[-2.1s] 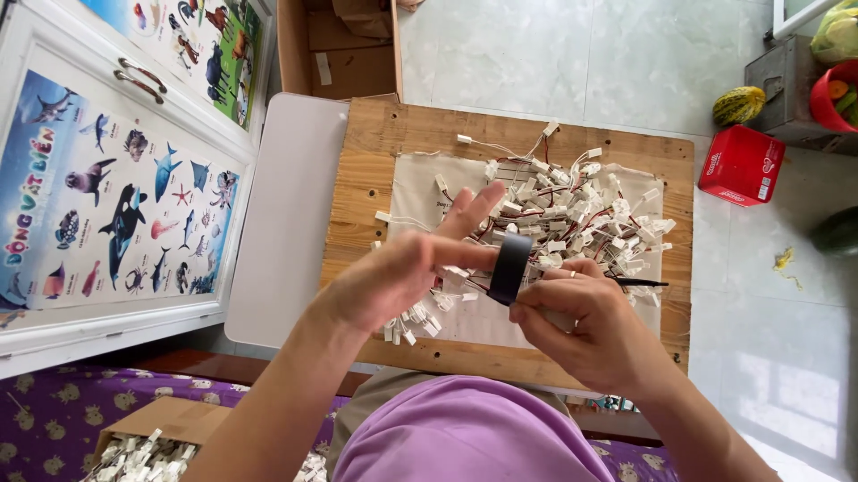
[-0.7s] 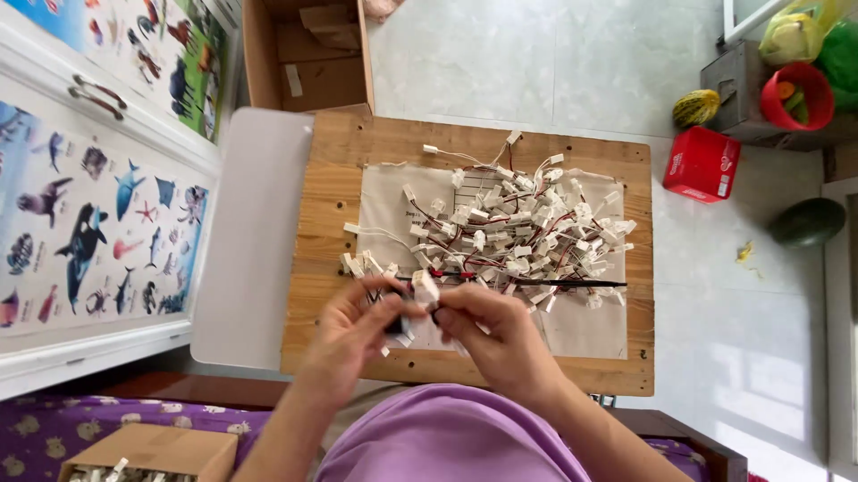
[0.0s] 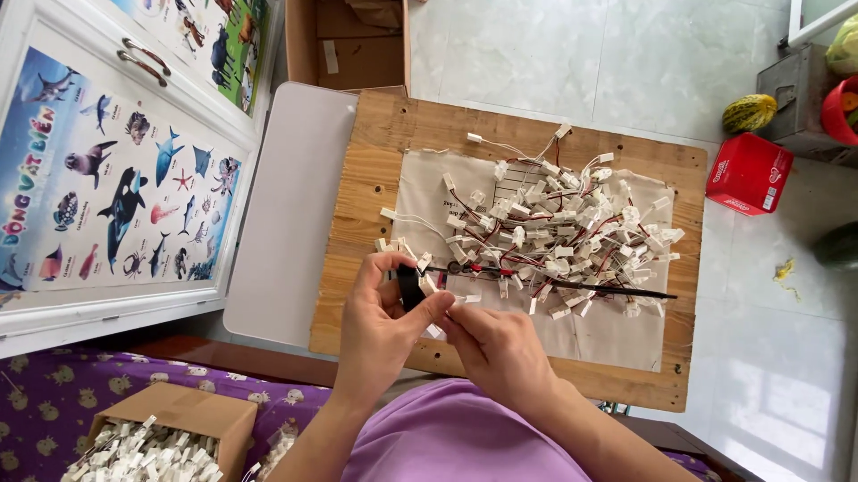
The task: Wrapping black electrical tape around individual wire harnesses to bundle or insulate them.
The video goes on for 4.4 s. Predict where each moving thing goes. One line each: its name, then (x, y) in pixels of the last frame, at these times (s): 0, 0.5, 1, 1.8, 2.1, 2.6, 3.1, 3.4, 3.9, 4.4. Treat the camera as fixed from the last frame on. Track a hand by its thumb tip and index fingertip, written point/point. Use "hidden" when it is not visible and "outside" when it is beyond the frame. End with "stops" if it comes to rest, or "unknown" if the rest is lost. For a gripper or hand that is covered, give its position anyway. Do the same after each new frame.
black electrical tape roll: (409, 287) (365, 258) (489, 241) (438, 239) (422, 247) (490, 292) (491, 291) (489, 307) (547, 283) (514, 295)
wire harness with white connectors: (440, 303) (401, 274) hidden hidden hidden hidden hidden hidden hidden hidden
wire harness with white connectors: hidden hidden (548, 243) (478, 262) (486, 269) (496, 272) (502, 270) (505, 282) (532, 298) (497, 313)
left hand: (444, 294)/(416, 267) (403, 259)/(370, 247) (535, 274)/(509, 235) (468, 263)/(449, 227) (452, 269)/(433, 241) (493, 294)/(447, 223) (496, 268)/(448, 214) (481, 259)/(451, 209) (531, 313)/(493, 171) (489, 302)/(452, 210)
right hand: (447, 330)/(445, 322) (487, 250)/(494, 245) (570, 211)/(557, 222) (496, 272)/(492, 264) (500, 282)/(507, 276) (509, 294)/(506, 286) (510, 294)/(506, 280) (518, 308)/(513, 293) (537, 303)/(539, 306) (532, 327)/(525, 335)

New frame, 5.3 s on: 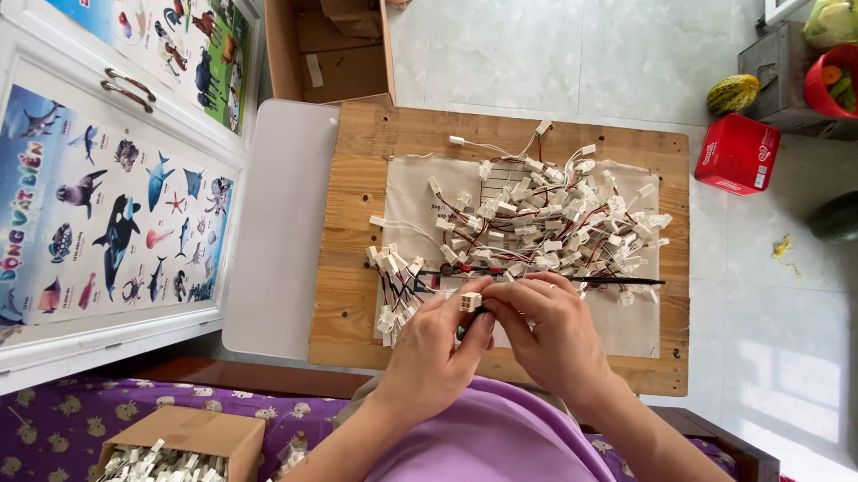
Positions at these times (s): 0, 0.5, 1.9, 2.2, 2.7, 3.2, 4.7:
black electrical tape roll: (469, 323) (433, 331) (411, 245) (408, 260) (481, 296) (481, 293) (499, 293)
wire harness with white connectors: (485, 307) (465, 293) hidden hidden hidden hidden hidden
wire harness with white connectors: (449, 206) (449, 206) (469, 271) (481, 273) (485, 273) (489, 272) (500, 300)
left hand: (489, 324)/(484, 274) (448, 311)/(457, 313) (444, 243)/(426, 227) (440, 265)/(425, 253) (485, 291)/(431, 227) (484, 288)/(435, 225) (466, 276)/(446, 217)
right hand: (488, 313)/(481, 295) (485, 301)/(477, 295) (485, 271)/(485, 266) (497, 284)/(497, 277) (500, 288)/(499, 286) (499, 288)/(496, 284) (530, 313)/(518, 317)

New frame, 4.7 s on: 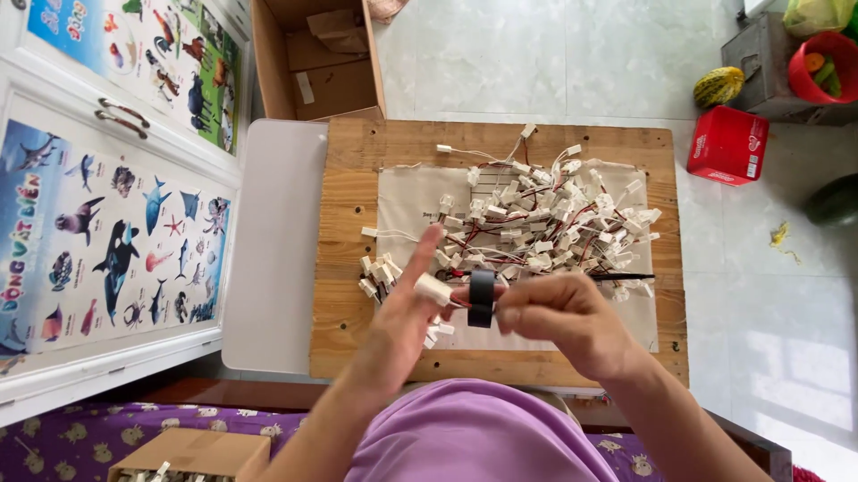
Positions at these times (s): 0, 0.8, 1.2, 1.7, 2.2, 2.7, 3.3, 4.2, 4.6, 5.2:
black electrical tape roll: (481, 299) (473, 324) (463, 329) (430, 290) (415, 280) (349, 275) (424, 251) (404, 261) (409, 266) (471, 301)
wire harness with white connectors: (477, 307) (480, 304) (484, 318) (467, 313) (450, 300) (388, 291) hidden hidden hidden hidden
wire harness with white connectors: hidden hidden hidden hidden hidden hidden (477, 261) (452, 274) (463, 277) (473, 281)
left hand: (445, 284)/(428, 226) (468, 323)/(470, 273) (476, 328)/(477, 310) (446, 298)/(444, 277) (447, 286)/(424, 263) (385, 272)/(351, 262) (454, 252)/(431, 235) (430, 277)/(416, 248) (431, 282)/(415, 255) (476, 299)/(425, 233)
right hand: (513, 317)/(502, 321) (490, 309)/(487, 303) (490, 317)/(486, 305) (480, 313)/(467, 307) (450, 320)/(440, 318) (472, 251)/(454, 247) (484, 265)/(477, 257) (461, 285)/(472, 286) (481, 291)/(486, 285) (484, 300)/(485, 293)

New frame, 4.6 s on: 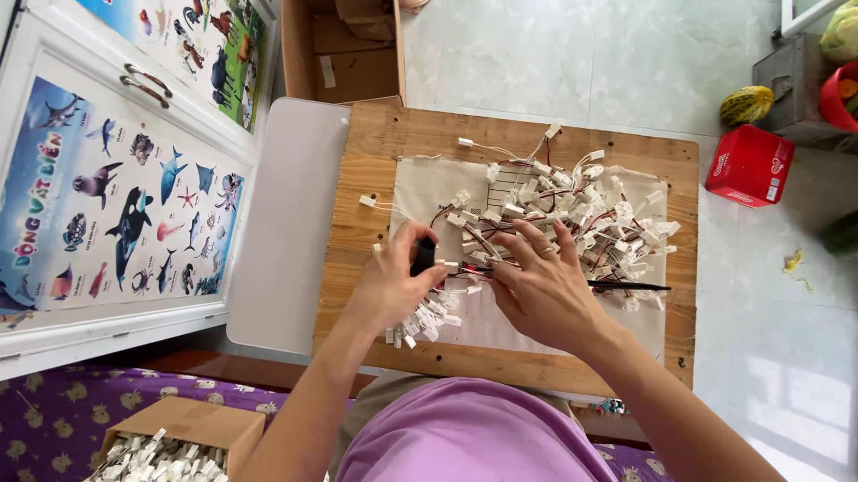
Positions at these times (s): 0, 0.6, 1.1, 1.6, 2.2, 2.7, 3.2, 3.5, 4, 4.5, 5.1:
black electrical tape roll: (422, 256) (483, 295) (487, 290) (504, 267) (498, 299) (511, 301) (468, 324) (462, 336) (416, 272) (375, 273) (425, 228)
wire harness with white connectors: (476, 270) (486, 275) (489, 270) (501, 294) (494, 298) (514, 271) (483, 305) (479, 297) (453, 299) (409, 284) hidden
wire harness with white connectors: (441, 213) (441, 213) (441, 213) (441, 213) (441, 213) (441, 213) (441, 213) (441, 213) (441, 213) (452, 221) (467, 232)
left hand: (443, 273)/(429, 245) (488, 293)/(441, 223) (490, 268)/(442, 215) (491, 258)/(452, 174) (465, 289)/(461, 225) (502, 340)/(488, 283) (484, 321)/(481, 267) (469, 308)/(474, 312) (451, 282)/(436, 254) (407, 270)/(386, 259) (453, 231)/(437, 219)
right hand: (494, 285)/(499, 280) (496, 295)/(497, 288) (497, 293)/(495, 278) (516, 317)/(520, 319) (528, 311)/(517, 319) (533, 291)/(517, 289) (492, 312)/(481, 291) (491, 310)/(487, 300) (464, 314)/(456, 312) (462, 224)/(429, 225) (470, 245)/(465, 227)

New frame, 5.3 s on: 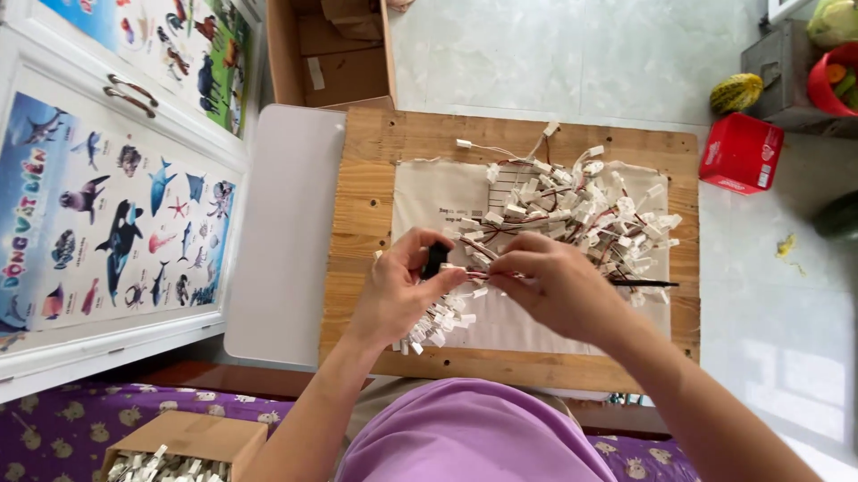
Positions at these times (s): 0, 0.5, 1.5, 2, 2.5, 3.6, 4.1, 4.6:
black electrical tape roll: (434, 260) (483, 303) (501, 276) (511, 296) (513, 282) (470, 313) (467, 360) (433, 271)
wire harness with white connectors: (483, 276) (489, 275) (502, 291) (504, 282) (503, 299) (499, 291) (487, 333) (466, 305)
left hand: (459, 269)/(447, 251) (473, 296)/(462, 247) (497, 270)/(459, 187) (484, 300)/(439, 220) (505, 266)/(471, 179) (495, 307)/(490, 302) (481, 318)/(484, 325) (463, 284)/(455, 252)
right hand: (490, 280)/(487, 271) (507, 290)/(504, 284) (516, 317)/(510, 309) (538, 293)/(524, 293) (515, 326)/(510, 334) (510, 301)/(508, 290) (501, 336)/(494, 328) (480, 319)/(468, 308)

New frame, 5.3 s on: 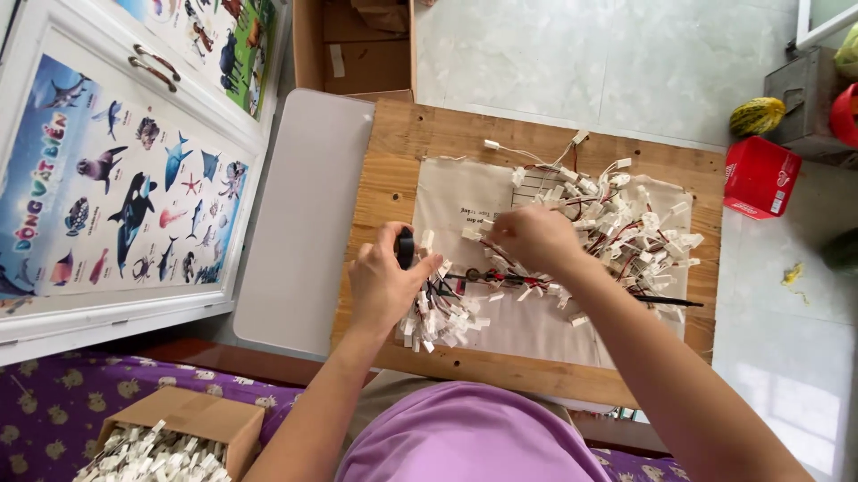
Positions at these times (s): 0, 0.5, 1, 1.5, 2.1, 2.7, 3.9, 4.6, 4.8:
black electrical tape roll: (404, 248) (445, 209) (449, 254) (503, 306) (505, 297) (538, 279) (528, 306) (456, 299) (467, 265)
wire harness with white connectors: hidden (500, 227) (493, 273) (505, 274) (511, 275) (528, 302) (533, 290) (497, 286) (504, 301)
left hand: (439, 254)/(411, 234) (478, 210)/(452, 203) (479, 261)/(460, 243) (503, 302)/(457, 221) (510, 277)/(464, 218) (542, 275)/(504, 182) (532, 323)/(531, 270) (472, 310)/(473, 308) (490, 277)/(480, 250)
right hand: (493, 234)/(497, 232) (497, 238)/(495, 235) (502, 278)/(501, 270) (521, 283)/(518, 277) (523, 298)/(515, 290) (538, 325)/(534, 319) (548, 305)/(539, 295) (515, 307)/(506, 293) (509, 304)/(492, 302)

